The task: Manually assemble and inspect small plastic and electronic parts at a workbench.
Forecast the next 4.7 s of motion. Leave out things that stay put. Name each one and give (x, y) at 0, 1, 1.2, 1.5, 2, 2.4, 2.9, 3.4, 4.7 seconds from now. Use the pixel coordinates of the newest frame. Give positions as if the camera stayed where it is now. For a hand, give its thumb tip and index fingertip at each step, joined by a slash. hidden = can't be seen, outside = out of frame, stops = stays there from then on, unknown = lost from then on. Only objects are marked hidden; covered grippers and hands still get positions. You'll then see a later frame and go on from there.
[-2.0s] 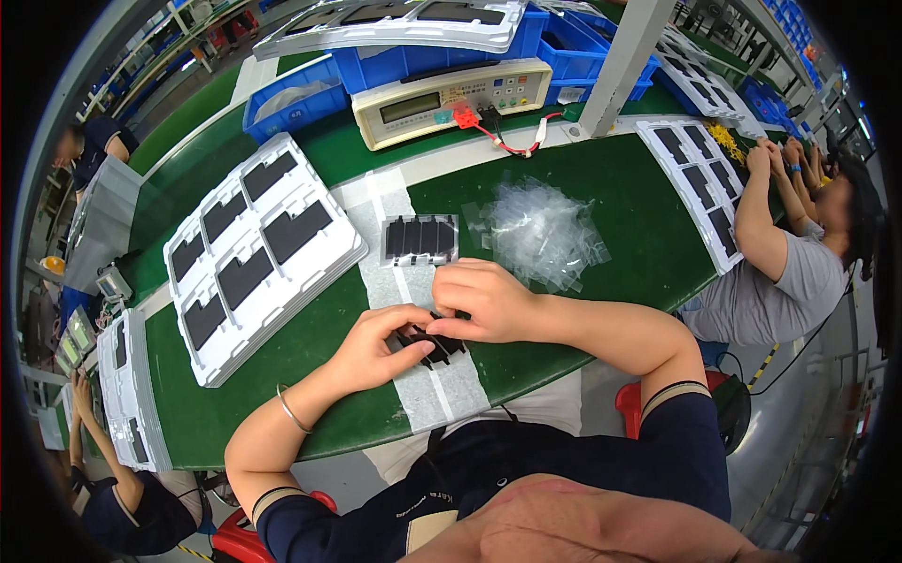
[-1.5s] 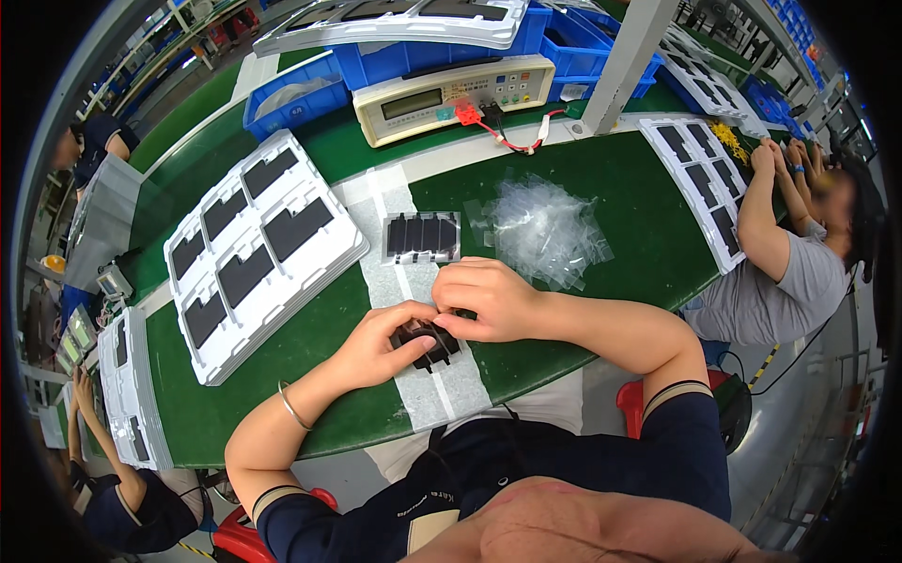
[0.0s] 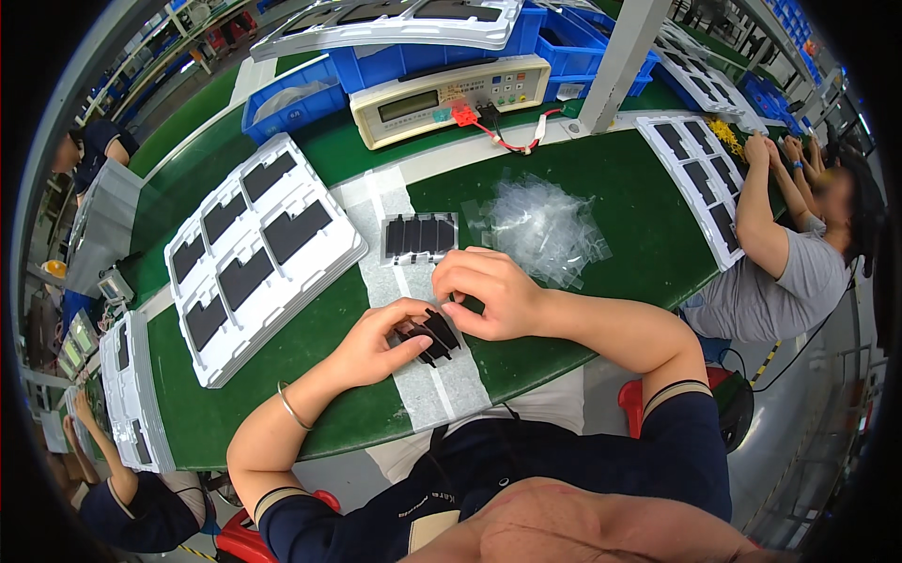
clear backing film strip: (443, 305) (441, 292) (442, 292) (440, 292) (439, 293) (438, 296) (437, 299) (438, 299) (494, 212)
left hand: (427, 343)/(434, 317) (426, 342)/(436, 313) (427, 342)/(435, 314) (426, 341)/(429, 317) (426, 338)/(425, 317) (418, 332)/(421, 327) (414, 332)/(414, 331) (406, 326)/(412, 321) (412, 346)/(416, 310)
right hand: (451, 304)/(447, 297) (449, 292)/(446, 286) (449, 293)/(446, 286) (448, 293)/(445, 287) (449, 293)/(444, 286) (449, 296)/(446, 289) (447, 299)/(443, 293) (449, 302)/(443, 294) (509, 215)/(511, 198)

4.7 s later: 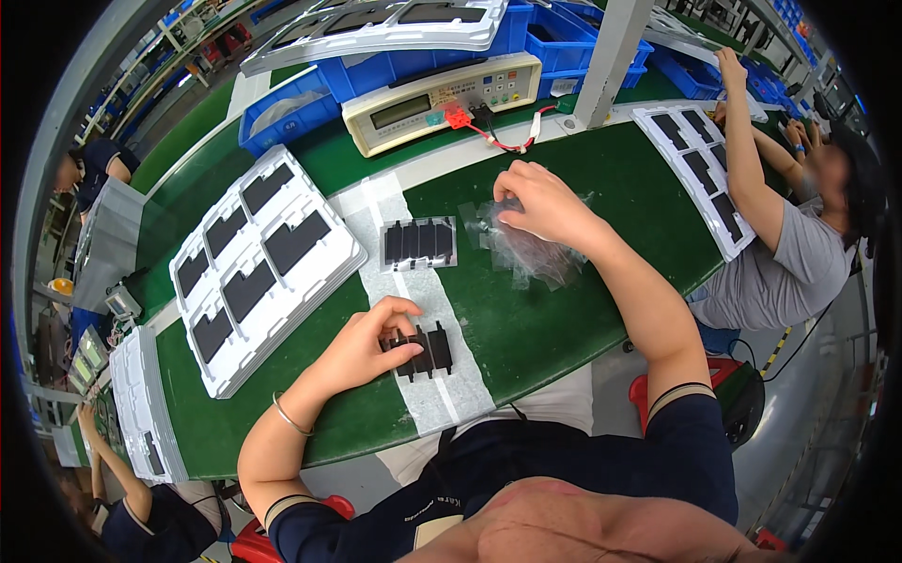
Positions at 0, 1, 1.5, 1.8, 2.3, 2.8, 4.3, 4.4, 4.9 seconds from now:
flat black L-shaped battery: (249, 289) (249, 289) (249, 289) (249, 289) (228, 275) (413, 328) (441, 339) (439, 334) (420, 325)
clear backing film strip: (492, 214) (475, 224) (475, 234) hidden hidden hidden hidden hidden hidden
left hand: (414, 352)/(417, 316) (364, 310)/(353, 316) (228, 281)/(224, 269) (249, 311)/(232, 276) (209, 271)/(207, 260) (399, 308)/(399, 291) (433, 327)/(440, 352) (428, 324)/(438, 349) (412, 320)/(423, 331)
right hand: (507, 216)/(507, 199) (487, 221)/(492, 208) (487, 229)/(486, 217) (479, 235)/(481, 224) (474, 238)/(476, 228) (433, 321)/(424, 296) (428, 306)/(431, 304) (432, 295)/(425, 291) (439, 321)/(408, 291)

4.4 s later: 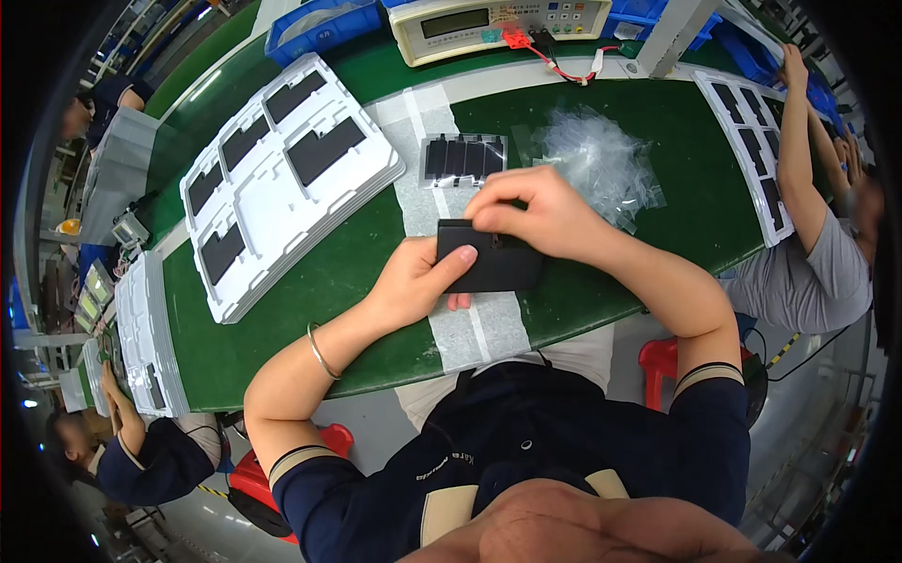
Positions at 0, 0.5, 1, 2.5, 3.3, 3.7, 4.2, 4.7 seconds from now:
flat black L-shaped battery: (488, 259) (467, 247) (469, 250) (475, 249) stops
left hand: (470, 248)/(476, 278) (451, 242)/(460, 255) (453, 247)/(456, 262) (462, 256)/(464, 261) (460, 252)/(458, 266) stops
right hand: (481, 215)/(472, 211) (484, 245)/(453, 208) (481, 256)/(449, 212) (491, 265)/(453, 220) (489, 262)/(456, 219) (490, 262)/(459, 224) (489, 261)/(462, 225) (489, 260)/(477, 231)

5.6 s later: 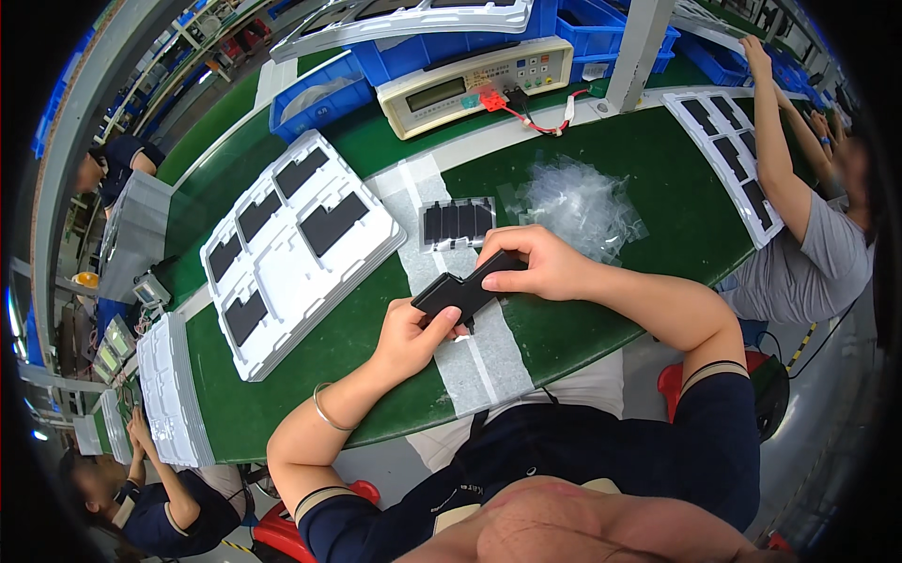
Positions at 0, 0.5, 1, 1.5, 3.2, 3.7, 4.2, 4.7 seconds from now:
small sheet of black adhesive strips: (457, 328) (446, 319) (448, 312) (448, 312) (448, 317) (448, 317) (448, 317) (453, 308)
flat black L-shaped battery: (465, 289) (501, 268) (508, 249) (511, 253) (508, 259) (508, 258) (508, 281) (521, 307)
left hand: (457, 311)/(461, 318) (448, 326)/(450, 303) (440, 351)/(446, 324) (436, 353)/(446, 326) (439, 355)/(448, 327) (438, 355)/(447, 327) (437, 356)/(448, 325) (445, 371)/(455, 329)
right hand: (488, 287)/(481, 275) (508, 268)/(504, 248) (511, 254)/(509, 236) (507, 262)/(504, 244) (509, 267)/(500, 252) (509, 267)/(500, 252) (526, 309)/(518, 286) (549, 355)/(499, 284)

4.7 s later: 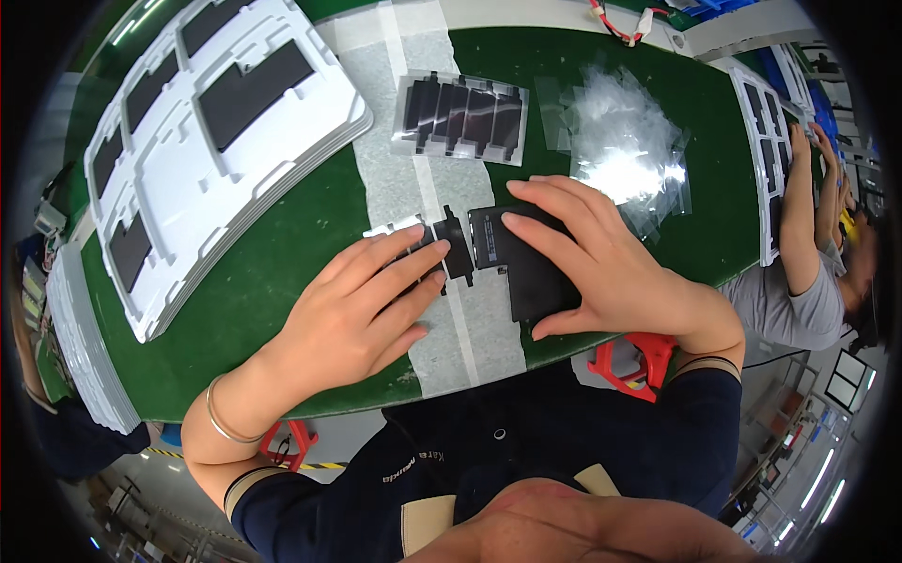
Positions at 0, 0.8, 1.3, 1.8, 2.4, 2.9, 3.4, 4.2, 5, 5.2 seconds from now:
small sheet of black adhesive strips: (434, 249) (431, 260) (432, 261) (433, 263) (433, 264) (431, 262) (429, 260) (448, 137) (465, 292) (482, 328)
flat black L-shaped battery: (530, 262) (521, 272) (522, 273) (522, 272) (521, 271) (520, 268) (520, 271) (443, 241) (395, 229) (407, 243)
left hand: (410, 332)/(432, 279) (422, 317)/(422, 311) stops
right hand: (548, 326)/(512, 226) (558, 335)/(502, 252) (563, 337)/(502, 252) (562, 336)/(502, 252) (559, 334)/(504, 250) (546, 334)/(503, 253) (556, 334)/(499, 259) (481, 232)/(479, 178) (508, 269)/(523, 248) (481, 275)/(485, 230)

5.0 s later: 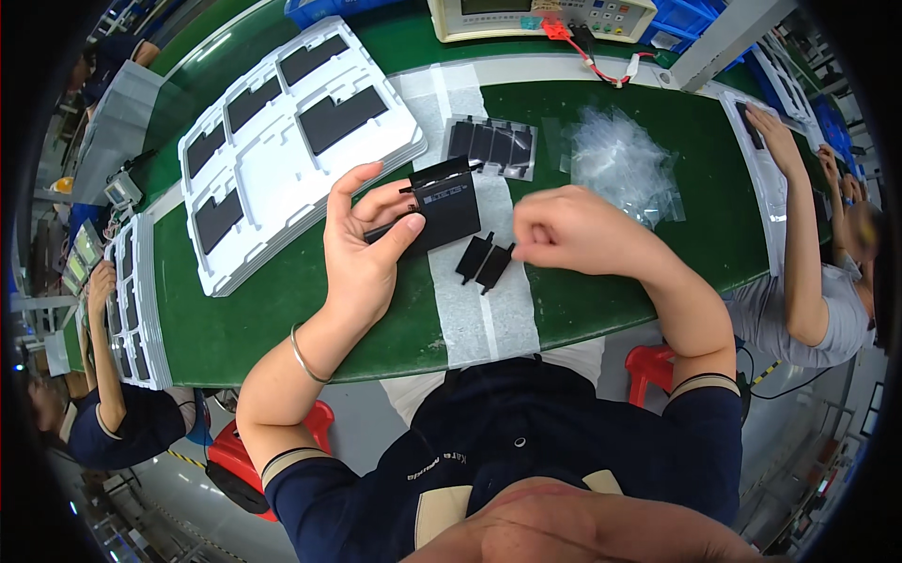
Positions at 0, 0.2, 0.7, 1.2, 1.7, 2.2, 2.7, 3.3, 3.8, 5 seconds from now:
flat black L-shaped battery: (437, 217) (445, 223) (448, 211) (459, 256) (465, 283) (466, 280) (468, 278) (467, 259) (462, 250) (483, 242)
left hand: (422, 223)/(380, 165) (425, 229)/(385, 174) (434, 235)/(419, 183) (444, 249)/(453, 231) (446, 264)/(449, 260) (446, 264)/(448, 261) (450, 271)/(452, 267) (440, 261)/(439, 250) (439, 262)/(430, 253) (586, 357)/(481, 249)
right hand: (522, 258)/(534, 243) (496, 249)/(501, 221) (474, 207)/(475, 188) (486, 241)/(497, 236) (490, 257)/(488, 256) (493, 261)/(492, 253) (489, 266)/(510, 252) (485, 257)/(500, 240) (480, 254)/(481, 238) (509, 273)/(524, 262)

